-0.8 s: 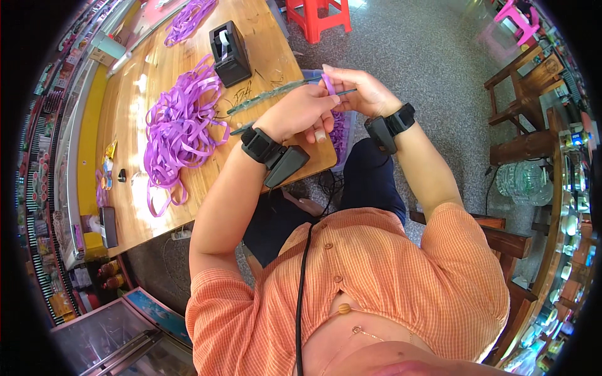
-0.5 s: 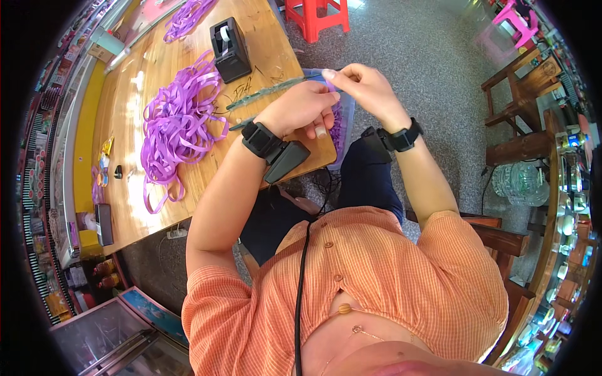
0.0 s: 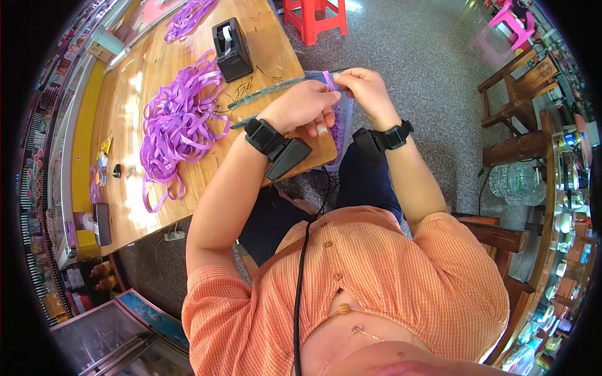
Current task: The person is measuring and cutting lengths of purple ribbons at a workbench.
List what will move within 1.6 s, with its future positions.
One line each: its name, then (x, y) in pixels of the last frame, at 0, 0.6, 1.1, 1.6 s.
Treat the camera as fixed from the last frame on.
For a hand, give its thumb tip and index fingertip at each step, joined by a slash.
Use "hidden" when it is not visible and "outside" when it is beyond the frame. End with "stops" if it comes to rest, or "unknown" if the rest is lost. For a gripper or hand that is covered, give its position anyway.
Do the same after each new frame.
loose purple ribbon strand: hidden hidden (179, 91) (156, 94)
left hand: (338, 95)/(334, 108) (334, 92)/(332, 105) (179, 90)/(174, 94) (157, 51)/(171, 43)
right hand: (336, 77)/(335, 82) (336, 75)/(333, 84) (334, 107)/(340, 88) (360, 74)/(361, 53)

